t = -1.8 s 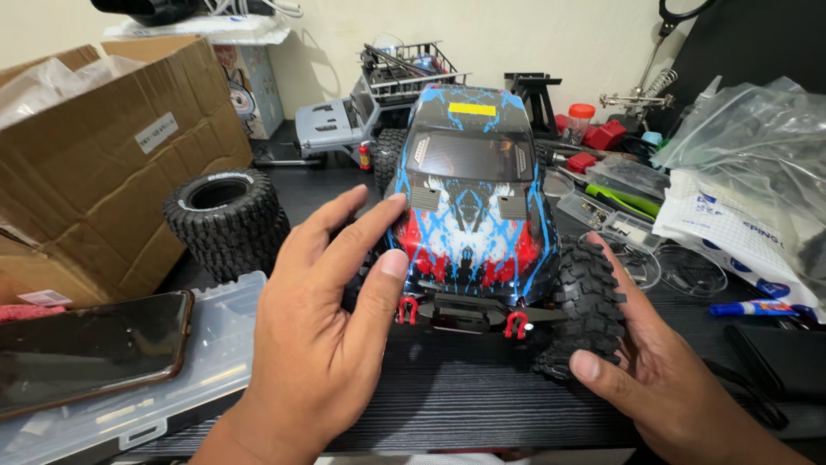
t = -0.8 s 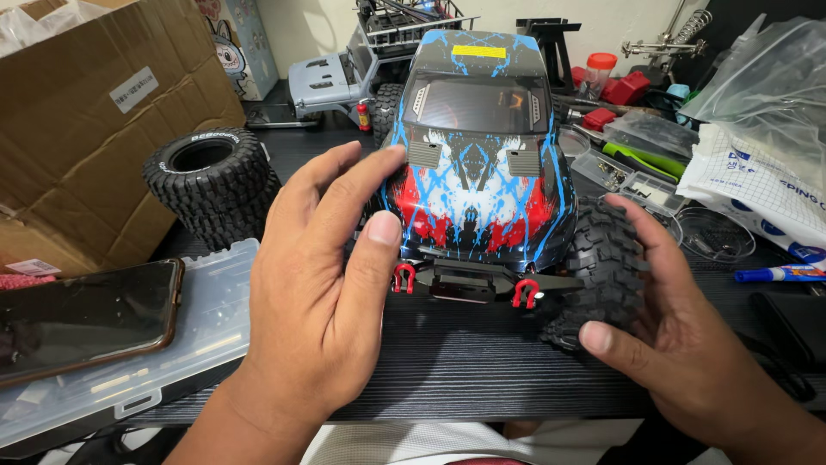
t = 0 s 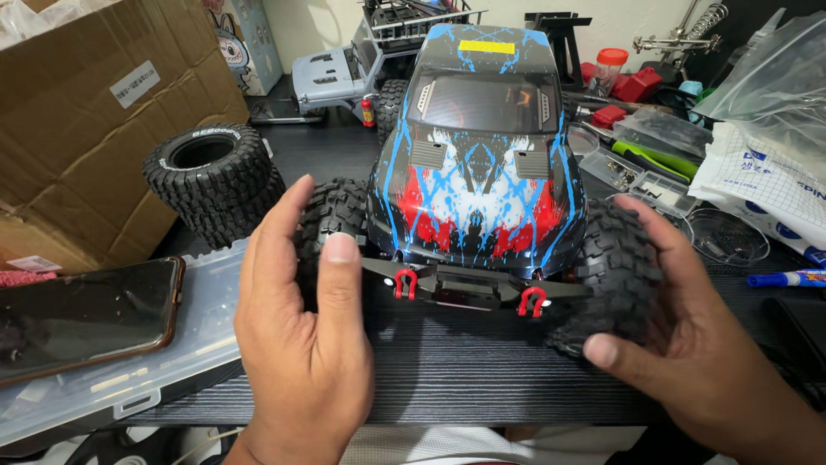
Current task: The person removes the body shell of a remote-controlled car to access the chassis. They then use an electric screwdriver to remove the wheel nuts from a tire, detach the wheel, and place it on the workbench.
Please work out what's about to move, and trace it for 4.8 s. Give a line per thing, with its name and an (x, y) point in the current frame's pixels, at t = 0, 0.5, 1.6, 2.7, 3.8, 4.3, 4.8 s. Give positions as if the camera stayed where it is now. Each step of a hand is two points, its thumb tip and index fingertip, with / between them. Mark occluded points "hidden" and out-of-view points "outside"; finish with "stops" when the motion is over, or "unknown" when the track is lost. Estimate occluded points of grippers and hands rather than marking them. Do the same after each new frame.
RC car chassis with wheels: (470, 284) (474, 288) (478, 291) (473, 296) (481, 169) stops
left hand: (338, 240)/(301, 186) (353, 258)/(296, 194) (383, 278)/(304, 204) (375, 280)/(313, 209) (408, 290)/(335, 189) (533, 290)/(481, 142) (520, 238)/(429, 99)
right hand: (587, 345)/(615, 203) (609, 337)/(620, 207) (608, 340)/(627, 211) (591, 362)/(624, 215) (590, 343)/(625, 203) (634, 105)/(589, 139) (587, 77)/(552, 129)

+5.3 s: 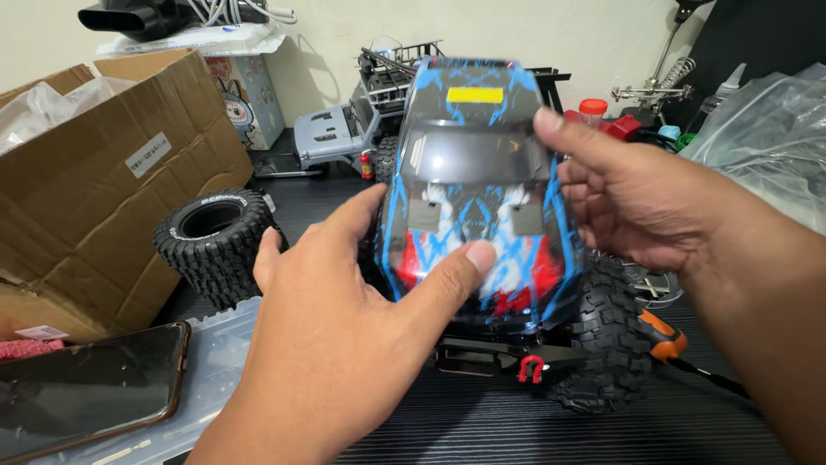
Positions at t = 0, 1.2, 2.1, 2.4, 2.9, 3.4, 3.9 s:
blue, black and red RC truck body shell: (475, 187) (605, 23) (607, 71) (612, 79) (617, 91) stops
RC car chassis with wheels: (488, 351) (488, 351) (488, 351) (488, 351) (488, 351) (488, 351) (471, 233)
left hand: (483, 259)/(391, 200) (485, 225)/(409, 155) (484, 229)/(420, 173) (433, 216)/(400, 191) (428, 359)/(399, 373) (444, 289)/(392, 268) (474, 283)/(407, 228)
right hand: (556, 119)/(554, 182) (620, 25)/(612, 22) (583, 89)/(577, 99) (595, 91)/(582, 105) (606, 186)/(589, 187) (523, 183)/(512, 209) (501, 201)/(476, 220)

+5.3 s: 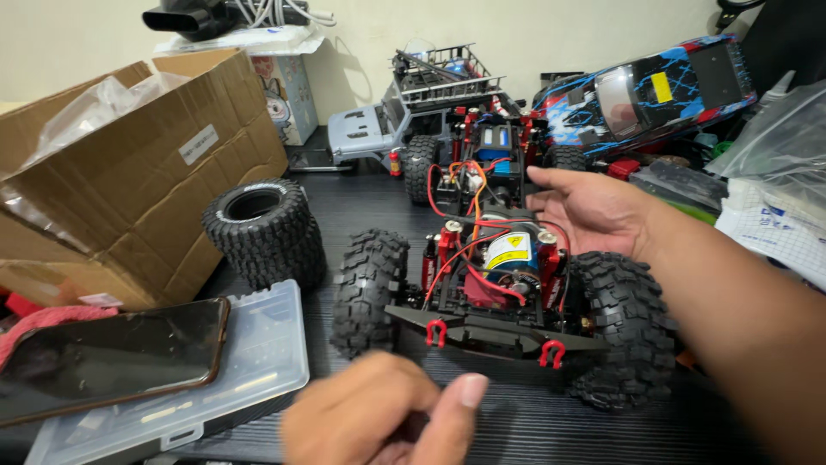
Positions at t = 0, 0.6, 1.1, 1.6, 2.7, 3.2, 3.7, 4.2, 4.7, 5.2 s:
RC car chassis with wheels: (493, 226) (488, 223) (484, 210) (493, 170) (475, 158) (475, 163) (467, 161) (461, 160) (457, 157) (452, 155)
left hand: (466, 359)/(431, 325) (491, 357)/(489, 311) (407, 301)/(449, 281) (298, 187)/(404, 220) (299, 230)/(367, 212) (359, 239)/(332, 245) (409, 274)/(337, 250) (297, 242)/(279, 199) (300, 260)/(271, 232) (269, 272)/(254, 249)
right hand: (526, 169)/(494, 199) (512, 150)/(462, 200) (537, 128)/(482, 151) (563, 114)/(514, 122) (557, 121)/(530, 130) (546, 132)/(522, 138) (553, 130)/(523, 143) (544, 132)/(519, 140) (533, 129)/(516, 140) (525, 137)/(503, 143)

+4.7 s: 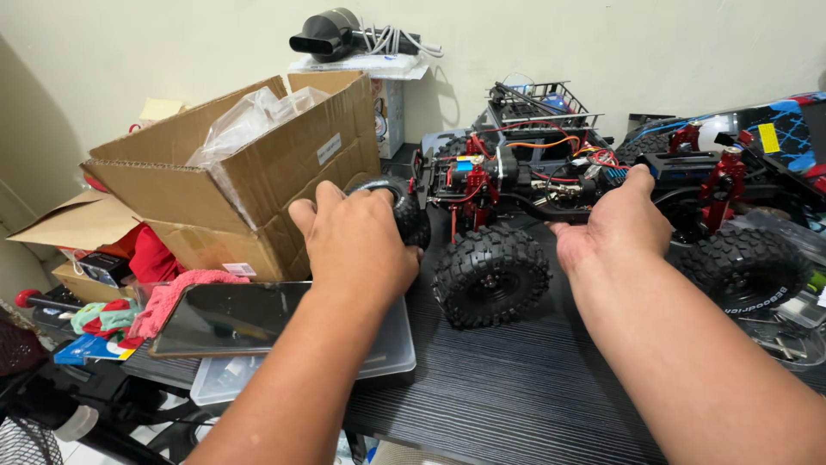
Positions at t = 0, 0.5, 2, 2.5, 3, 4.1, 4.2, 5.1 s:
RC car chassis with wheels: (565, 181) (558, 178) (543, 192) (576, 203) stops
pair of black spare tires: (387, 213) (374, 222) (371, 212) (371, 186) (648, 194) (769, 356) (773, 342) (791, 334)
orange and black electric screwdriver: hidden (777, 365) hidden hidden (764, 382) outside outside outside
left hand: (406, 255)/(386, 226) (377, 262)/(367, 240) (394, 245)/(366, 223) (395, 213)/(344, 205) (628, 260)/(579, 212) (708, 446)/(736, 374) (734, 426)/(737, 363) (775, 418)/(757, 355)
right hand: (647, 163)/(621, 172) (634, 170)/(604, 174) (592, 192)/(570, 203) (627, 294)/(624, 310) (744, 389)/(799, 376) outside outside outside

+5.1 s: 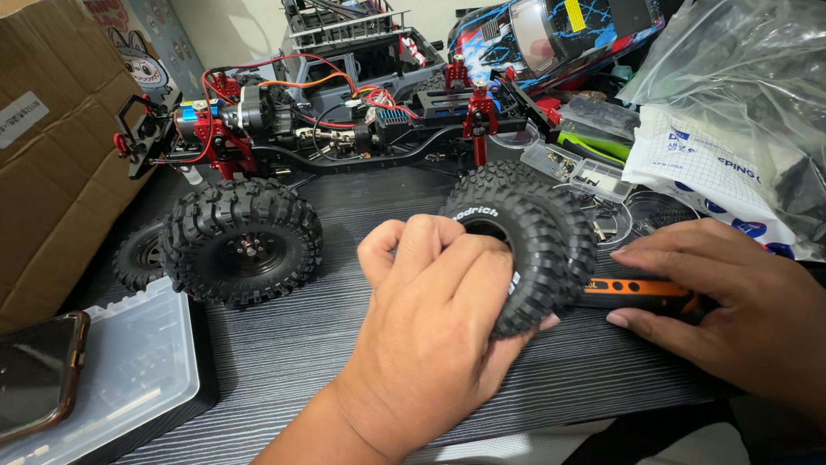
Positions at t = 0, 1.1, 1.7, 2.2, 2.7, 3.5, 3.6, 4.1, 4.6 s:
RC car chassis with wheels: (329, 133) (329, 133) (329, 133) (329, 133) (344, 133) (332, 101) (332, 102) (331, 99) (332, 107)
pair of black spare tires: (516, 252) (420, 244) (547, 208) (636, 139) (618, 92) (570, 64) (542, 73) (507, 97) (476, 119)
orange and black electric screwdriver: (635, 293) (597, 277) stops
left hand: (543, 330)/(514, 273) (482, 301)/(421, 260) (579, 213)/(551, 218) (452, 151)/(454, 176) (465, 161)/(463, 167) (447, 96)/(473, 95) (449, 102)/(473, 104) (445, 99)/(462, 101) (446, 115)/(457, 114)
right hand: (622, 322)/(621, 259) (561, 318)/(602, 164) (527, 333)/(602, 130) (594, 199)/(648, 58) (591, 146)/(655, 20) (544, 143)/(564, 19) (522, 155)/(516, 92) (495, 162)/(468, 110) (485, 171)/(464, 106)

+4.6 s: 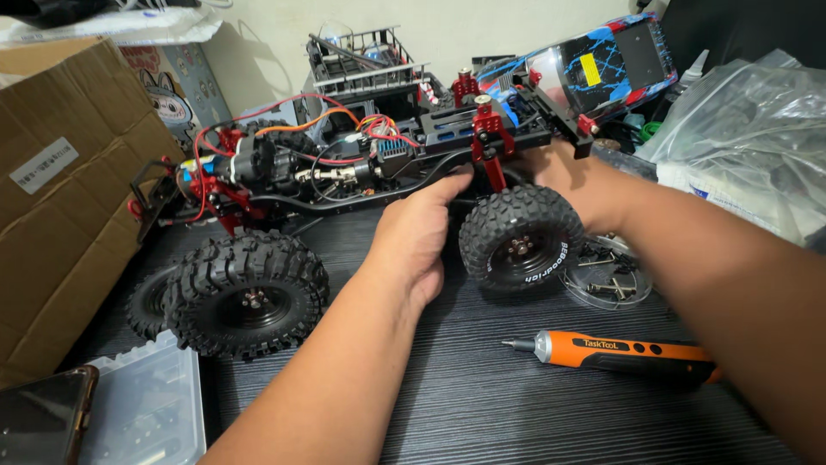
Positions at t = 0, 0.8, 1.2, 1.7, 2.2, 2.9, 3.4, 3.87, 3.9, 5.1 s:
RC car chassis with wheels: (351, 165) (352, 170) (350, 170) (367, 175) stops
pair of black spare tires: (497, 181) (480, 193) (477, 191) (468, 217) (454, 229) (469, 227) stops
left hand: (465, 172)/(475, 168) (463, 177)/(469, 170) (458, 176)/(471, 173) (455, 208)/(459, 218) (477, 240)/(465, 214) (509, 282)/(486, 245) (513, 272)/(475, 237) (520, 299)/(476, 255) (518, 299)/(474, 254) (447, 278)/(476, 294)
right hand: (502, 225)/(481, 159) (500, 230)/(479, 177) (500, 213)/(507, 164) (508, 229)/(515, 177) (518, 232)/(520, 172) (636, 255)/(611, 218) (668, 337)/(675, 295) (637, 290)/(632, 271) (635, 293)/(628, 273) (644, 379)/(615, 321)

